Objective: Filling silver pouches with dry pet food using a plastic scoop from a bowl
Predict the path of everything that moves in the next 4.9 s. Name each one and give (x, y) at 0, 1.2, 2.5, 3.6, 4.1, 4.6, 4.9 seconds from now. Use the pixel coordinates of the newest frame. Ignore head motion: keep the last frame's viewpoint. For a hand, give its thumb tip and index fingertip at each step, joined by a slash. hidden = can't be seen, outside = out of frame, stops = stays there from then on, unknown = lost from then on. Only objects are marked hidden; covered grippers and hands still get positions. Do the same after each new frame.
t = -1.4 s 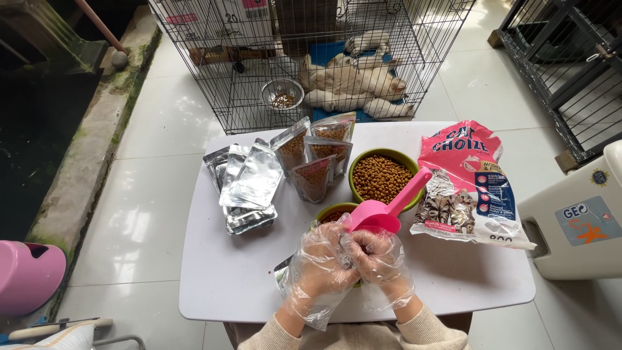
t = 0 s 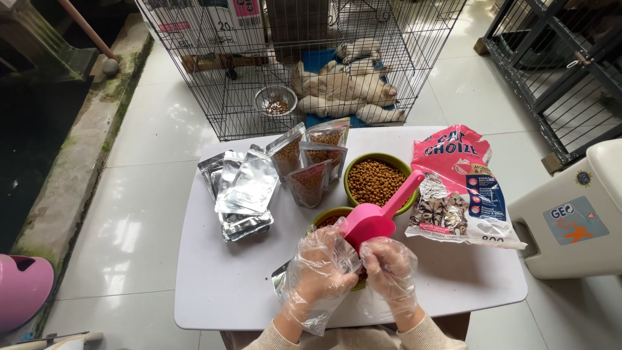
pink plastic scoop: (375, 219) (363, 204) (363, 219) (368, 223) (370, 233) (387, 226) (391, 218)
silver zip pouch: (311, 267) (293, 266) (298, 270) stops
left hand: (357, 268)/(347, 222) (333, 275)/(320, 231) (334, 276)/(317, 240) (334, 273)/(317, 237) (333, 273)/(324, 240) (336, 272)/(320, 239) (339, 274)/(321, 238)
right hand: (369, 249)/(363, 250) (353, 196)/(364, 182) (363, 181)/(369, 187) (380, 183)/(380, 188) (397, 198)/(392, 206) (439, 196)/(422, 190) (429, 188)/(423, 186)

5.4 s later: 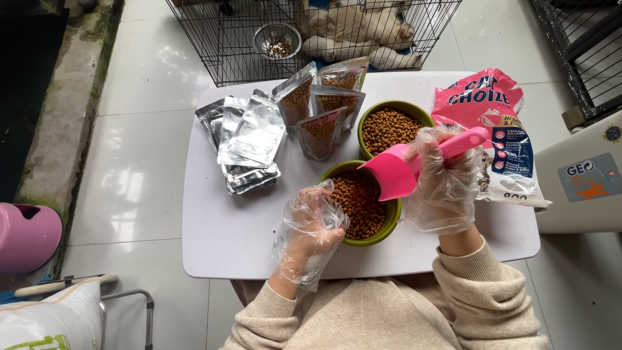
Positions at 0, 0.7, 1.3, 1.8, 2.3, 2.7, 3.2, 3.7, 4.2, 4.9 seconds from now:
pink plastic scoop: (400, 171) (377, 183) (384, 183) (392, 174) (378, 179) (383, 188) (382, 194) (402, 187) (431, 171) (450, 169)
left hand: (350, 232)/(332, 195) (346, 233)/(330, 196) (346, 231)/(330, 195) (344, 229)/(327, 192) (347, 232)/(328, 196) (346, 231)/(330, 196) (353, 233)/(336, 198) (353, 234)/(337, 198) (353, 233)/(337, 197) (364, 220)/(348, 193)
right hand: (420, 131)/(423, 147) (396, 139)/(398, 149) (424, 139)/(415, 149) (440, 124)/(432, 135) (371, 151)/(380, 158) (408, 145)/(413, 152) (426, 160)/(417, 170) (461, 160)/(440, 166) (492, 151)/(479, 151) (525, 149)/(509, 154)

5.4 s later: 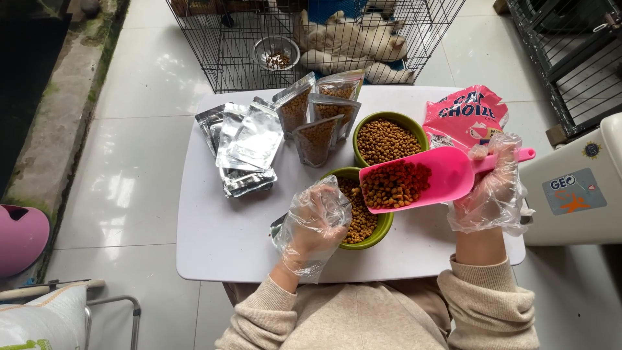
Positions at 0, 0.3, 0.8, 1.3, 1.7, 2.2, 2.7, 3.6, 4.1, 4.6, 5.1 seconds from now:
pink plastic scoop: (439, 175) (440, 171) (447, 170) (444, 169) (444, 168) (441, 169) (417, 180) (390, 188) (392, 183) stops
silver zip pouch: (306, 219) (305, 218) (306, 218) (306, 219) (306, 219) (306, 220) (308, 217) (324, 213) (320, 192) (330, 193) (327, 194)
left hand: (348, 219)/(338, 194) (346, 211)/(337, 194) (344, 217)/(336, 189) (345, 221)/(336, 195) (344, 221)/(336, 195) (348, 227)/(337, 193) (349, 226)/(336, 192) (342, 212)/(328, 182) (333, 201)/(310, 160) (340, 189)/(318, 146) (330, 188)/(302, 141)
right hand: (509, 142)/(496, 156) (512, 139)/(498, 150) (523, 141)/(507, 151) (517, 136)/(502, 151) (520, 133)/(503, 149) (516, 138)/(494, 146) (478, 140)/(466, 144) (410, 161)/(422, 148) (355, 233)/(388, 190) (336, 254)/(343, 179) (339, 247)/(341, 192)

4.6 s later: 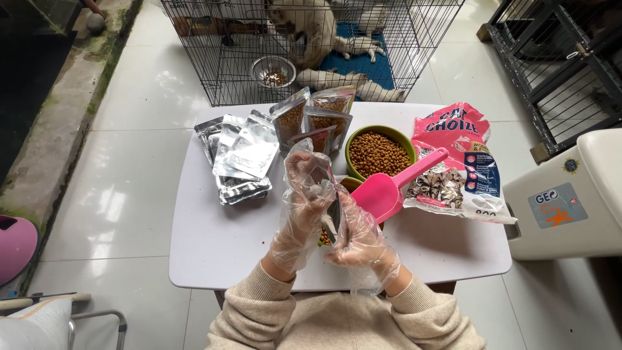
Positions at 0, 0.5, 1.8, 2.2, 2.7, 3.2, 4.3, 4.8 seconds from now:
silver zip pouch: (324, 199) (321, 200) (240, 202) (218, 212) (232, 214) (242, 215) (208, 220) (225, 214)
left hand: (333, 195)/(313, 154) (324, 194)/(298, 149) (213, 218)/(227, 212) (196, 233)/(203, 226) (206, 233)/(212, 225) (218, 229)/(226, 220) (191, 231)/(194, 230) (202, 225)/(208, 228)
right hand: (329, 259)/(336, 187) (332, 252)/(334, 199) (287, 248)/(275, 231) (303, 259)/(296, 250) (318, 259)/(311, 249) (291, 238)/(294, 215) (257, 229)/(254, 224) (276, 231)/(289, 212)

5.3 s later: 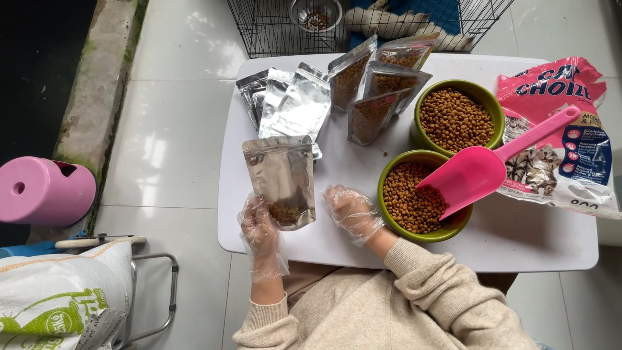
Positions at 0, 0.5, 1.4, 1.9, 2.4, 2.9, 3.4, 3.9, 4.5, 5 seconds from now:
silver zip pouch: (282, 182) (283, 183) (289, 184) (342, 180) (427, 148) (426, 142) (409, 140) (387, 147) (385, 144) (381, 140)
left hand: (258, 191)/(264, 194) (261, 191)/(268, 197) (267, 195)/(277, 206) (313, 198)/(319, 195) (396, 169)/(404, 163) (418, 164)/(420, 144) (395, 157)/(393, 148) (369, 176)/(363, 159) (376, 171)/(365, 161) (376, 169)/(366, 158)
right hand: (327, 203)/(331, 202) (379, 206)/(384, 202) (342, 210)/(339, 214) (414, 195)/(411, 184) (470, 201)/(446, 175) (446, 182)/(438, 165) (428, 179)/(429, 166) (422, 170)/(419, 169) (418, 164)/(412, 162) (423, 160)/(409, 154)

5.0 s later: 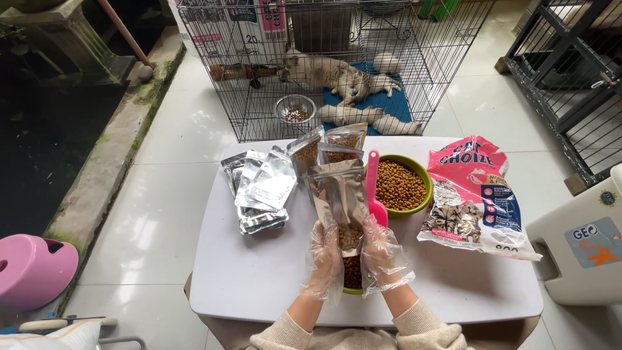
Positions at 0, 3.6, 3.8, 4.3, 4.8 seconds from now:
left hand: (333, 230)/(326, 222) (332, 244)/(332, 226) (337, 238)/(334, 227) (338, 242)/(327, 228) (339, 243)/(324, 230)
right hand: (380, 223)/(367, 218) (376, 238)/(367, 225) (379, 229)/(365, 223) (372, 233)/(366, 226) (352, 234)/(352, 212)

